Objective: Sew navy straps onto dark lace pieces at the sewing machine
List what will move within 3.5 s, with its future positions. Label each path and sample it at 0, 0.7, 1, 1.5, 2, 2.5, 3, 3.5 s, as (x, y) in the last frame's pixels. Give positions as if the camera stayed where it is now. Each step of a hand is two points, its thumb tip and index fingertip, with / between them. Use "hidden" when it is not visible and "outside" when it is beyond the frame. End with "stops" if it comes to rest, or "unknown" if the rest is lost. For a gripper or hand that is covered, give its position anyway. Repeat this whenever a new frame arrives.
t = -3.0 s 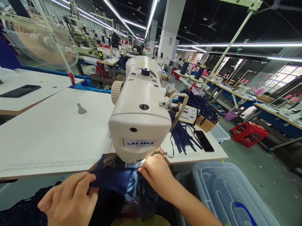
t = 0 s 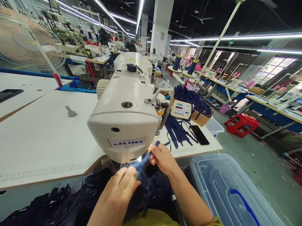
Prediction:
navy strap: (149, 155) (150, 151) (148, 154) (157, 148) hidden hidden hidden hidden
left hand: (136, 183)/(136, 172) (125, 195)/(141, 180) (123, 195)/(139, 183) (129, 193)/(143, 178) (137, 180)/(140, 167) (138, 179)/(140, 166) (137, 178)/(135, 167) (137, 179)/(139, 168)
right hand: (152, 145)/(150, 152) (139, 161)/(138, 155) (138, 162)/(138, 156) (142, 156)/(140, 157) (138, 151)/(134, 152) (138, 149)/(133, 152) (138, 151)/(132, 151) (139, 151)/(134, 154)

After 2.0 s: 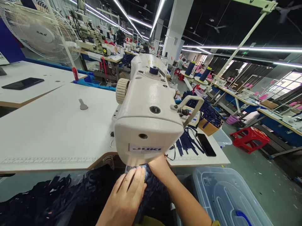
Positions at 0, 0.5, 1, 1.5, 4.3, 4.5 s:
dark navy lace garment: (151, 191) (151, 192) (149, 190) (150, 193) (143, 206) (140, 214)
right hand: (144, 153)/(140, 154) (144, 152)/(139, 154) (144, 153)/(138, 152) (145, 154)/(140, 156) (149, 199)/(145, 193) (145, 198)/(144, 194)

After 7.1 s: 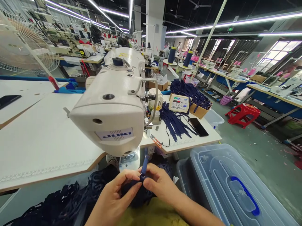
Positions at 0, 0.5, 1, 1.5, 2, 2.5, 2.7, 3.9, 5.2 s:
dark navy lace garment: (136, 193) (133, 191) (137, 191) (136, 191) (139, 192) (133, 192) (131, 191) (141, 177) (141, 176)
navy strap: (145, 166) (150, 169) (145, 161) (142, 162) (148, 164) (143, 163) (137, 162) hidden hidden
left hand: (140, 184)/(139, 181) (137, 182)/(134, 181) (136, 181)/(129, 185) (135, 183)/(131, 185) (134, 188)/(134, 191) (134, 184)/(131, 188) (132, 180)/(126, 181) (130, 178)/(136, 165) (131, 173)/(133, 161)
right hand: (145, 182)/(137, 177) (139, 178)/(139, 176) (139, 171)/(139, 173) (138, 175)/(137, 171) (141, 176)/(140, 180) (138, 176)/(136, 177) (136, 173)/(135, 172) (137, 147)/(135, 150) (141, 144)/(139, 144)

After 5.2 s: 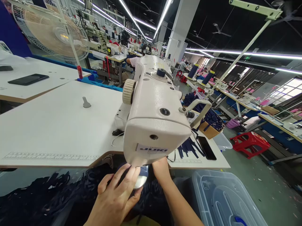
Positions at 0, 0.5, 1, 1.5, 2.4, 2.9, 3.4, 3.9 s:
dark navy lace garment: (147, 191) (148, 198) (135, 204) (153, 203) (142, 201) (132, 200) (141, 191) (144, 190)
left hand: (139, 186)/(143, 171) (138, 189)/(144, 181) (102, 201)/(112, 200) (131, 207)/(138, 188) (138, 204)/(140, 198) (126, 188)/(128, 178) (132, 189)/(144, 176) (129, 182)/(143, 170)

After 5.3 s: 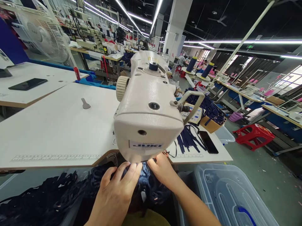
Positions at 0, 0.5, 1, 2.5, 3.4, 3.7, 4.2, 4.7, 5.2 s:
dark navy lace garment: (145, 185) (147, 184) (148, 187) (146, 186) (148, 188) (163, 194) (156, 193) (151, 191) (140, 197)
navy strap: hidden hidden hidden hidden hidden hidden hidden (169, 142) (161, 149)
left hand: (129, 179)/(142, 167) (141, 184)/(142, 168) (126, 189)/(144, 172) (126, 185)/(140, 170) (132, 199)/(144, 181) unknown
right hand: (150, 158)/(148, 159) (150, 159)/(150, 160) (150, 158)/(149, 157) (151, 158)/(147, 155) (154, 170)/(159, 179) (162, 180)/(161, 184) (181, 136)/(182, 135) (167, 150)/(166, 154) (146, 166)/(149, 161)

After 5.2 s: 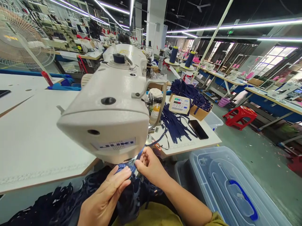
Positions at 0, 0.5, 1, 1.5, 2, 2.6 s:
dark navy lace garment: (131, 196) (133, 193) (134, 192) (138, 186) (140, 183) (140, 184)
navy strap: (150, 145) (149, 145) (150, 144) (158, 135) hidden hidden
left hand: (124, 188)/(129, 174) (128, 187)/(133, 173) (130, 185)/(136, 172) (130, 179)/(135, 167) (131, 176)/(135, 164) (132, 176)/(133, 165)
right hand: (136, 164)/(139, 159) (137, 163)/(137, 156) (137, 164)/(137, 156) (135, 151)/(133, 150) (132, 150)/(129, 152) (132, 152)/(127, 153)

